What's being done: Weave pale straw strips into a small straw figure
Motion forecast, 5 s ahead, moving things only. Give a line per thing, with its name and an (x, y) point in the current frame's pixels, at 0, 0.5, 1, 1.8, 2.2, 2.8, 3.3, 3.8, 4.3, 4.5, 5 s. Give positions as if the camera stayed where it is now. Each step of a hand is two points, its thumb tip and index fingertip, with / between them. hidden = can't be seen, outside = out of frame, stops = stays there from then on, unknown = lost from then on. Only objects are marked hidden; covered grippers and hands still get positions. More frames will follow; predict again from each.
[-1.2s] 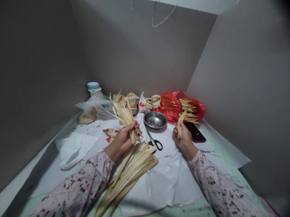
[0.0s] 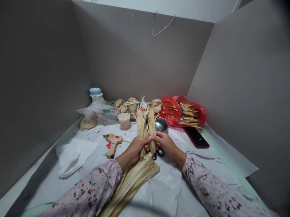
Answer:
bundle of thin straw strips: (143, 130) (145, 128) (143, 130) (142, 131) (139, 129) (130, 127) (134, 129) (141, 131) (143, 131) (143, 131) (145, 130)
narrow pale husk piece: (152, 131) (153, 132) (152, 129) (155, 127) (173, 126) (182, 128) (168, 125) (154, 131) (152, 134) stops
left hand: (153, 137)/(151, 143) (154, 140)/(151, 145) (153, 141)/(151, 143) (151, 141)/(150, 143) (147, 138)/(146, 139) (138, 130)/(138, 131) (141, 133)/(142, 134) (150, 139)/(147, 146) (152, 142)/(147, 148) stops
right hand: (152, 139)/(149, 139) (152, 142)/(149, 141) (154, 139)/(152, 140) (161, 131)/(161, 137) (175, 124)/(175, 129) (184, 126)/(183, 127) (167, 128)/(166, 131) (150, 144)/(148, 139) (150, 143)/(149, 142) stops

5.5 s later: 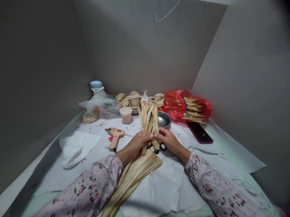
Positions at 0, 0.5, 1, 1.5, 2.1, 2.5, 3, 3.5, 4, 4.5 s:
bundle of thin straw strips: (146, 124) (144, 125) (141, 124) (135, 121) (131, 121) (132, 121) (138, 123) (144, 125) stops
narrow pale husk piece: (155, 127) (160, 124) (177, 122) (189, 122) (189, 122) (190, 122) (171, 120) (158, 129) (154, 131) (153, 130)
left hand: (155, 136)/(152, 139) (153, 136)/(151, 135) (151, 135)/(150, 132) (145, 129)/(144, 126) (141, 126)/(140, 123) (141, 126)/(140, 124) (147, 131)/(147, 130) (155, 136)/(154, 137) stops
right hand: (155, 135)/(154, 135) (162, 128)/(163, 129) (182, 120)/(183, 121) (192, 121)/(193, 122) (193, 122)/(193, 122) (194, 122)/(194, 122) (168, 123)/(168, 127) (154, 133)/(151, 131) (155, 137)/(153, 135) (153, 138)/(153, 138)

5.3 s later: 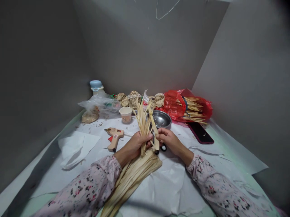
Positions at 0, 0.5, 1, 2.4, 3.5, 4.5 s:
bundle of thin straw strips: (144, 125) (141, 123) (133, 120) (145, 125) (145, 125) (131, 120)
narrow pale husk piece: (154, 128) (159, 124) (190, 120) (154, 130) (153, 132) (186, 114)
left hand: (154, 136)/(153, 139) (151, 132)/(149, 136) (144, 127)/(143, 129) (156, 138)/(156, 138) (155, 137)/(150, 143) (142, 125)/(141, 125)
right hand: (156, 137)/(157, 137) (164, 128)/(165, 131) (194, 118)/(193, 118) (155, 135)/(155, 137) (154, 137)/(156, 138) (195, 119)/(195, 120)

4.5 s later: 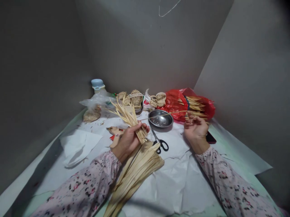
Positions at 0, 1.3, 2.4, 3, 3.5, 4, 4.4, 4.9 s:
bundle of thin straw strips: (131, 119) (139, 118) (126, 114) (141, 122) (141, 123) (143, 124) (144, 124) (145, 124)
wide pale husk piece: hidden (150, 147) (151, 140) (150, 121) (152, 125) (155, 128) stops
left hand: (142, 124)/(142, 124) (151, 126)/(152, 128) (140, 120)/(138, 122) (155, 133)/(154, 130) (152, 131)/(152, 132) (154, 132)/(152, 135) (155, 134)/(153, 137) (156, 135)/(151, 141)
right hand: (196, 118)/(196, 119) (153, 131)/(151, 131) (168, 133)/(166, 129) (157, 129)/(156, 125) (156, 132)/(154, 131) (154, 135)/(150, 133) (154, 136)/(150, 132) (154, 138)/(150, 135)

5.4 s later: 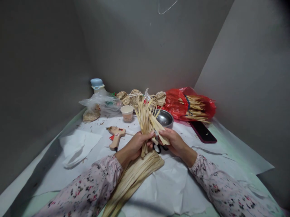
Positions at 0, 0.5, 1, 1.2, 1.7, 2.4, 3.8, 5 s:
bundle of thin straw strips: (145, 124) (139, 123) (138, 121) (141, 123) (148, 121) (147, 122) (148, 123) (144, 122)
wide pale husk piece: (158, 127) (173, 118) (188, 113) (176, 115) (159, 124) (157, 125) (160, 125) (198, 114)
left hand: (156, 133)/(154, 138) (148, 130)/(149, 132) (147, 128)/(148, 130) (150, 131)/(151, 132) (160, 131)/(158, 132) (157, 131)/(154, 135) (158, 133)/(157, 135) (154, 132)/(153, 131)
right hand: (159, 131)/(156, 134) (177, 119)/(180, 124) (186, 117)/(187, 120) (176, 121)/(175, 122) (157, 129)/(155, 128) (156, 132)/(155, 131) (162, 129)/(160, 131) (200, 114)/(199, 116)

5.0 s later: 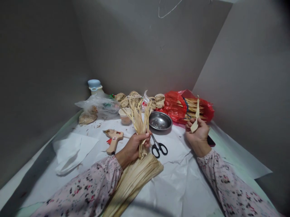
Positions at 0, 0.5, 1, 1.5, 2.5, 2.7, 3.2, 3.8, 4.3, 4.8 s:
wide pale husk piece: (196, 118) (157, 130) (155, 134) (155, 134) (158, 133) (157, 136) (180, 128) (186, 124) (184, 123) (168, 136)
left hand: (151, 136)/(151, 135) (153, 135)/(152, 138) (156, 137)/(153, 139) (156, 138)/(152, 143) (154, 137)/(152, 139) (156, 138)/(153, 142) (153, 136)/(151, 138) (152, 135)/(149, 138) (151, 135)/(150, 137) (156, 138)/(158, 141)
right hand: (198, 117)/(197, 119) (158, 135)/(155, 131) (154, 136)/(152, 136) (154, 138)/(153, 137) (157, 134)/(157, 135) (156, 135)/(154, 135) (180, 121)/(181, 124) (190, 119)/(191, 118) (185, 118)/(185, 117) (161, 130)/(160, 129)

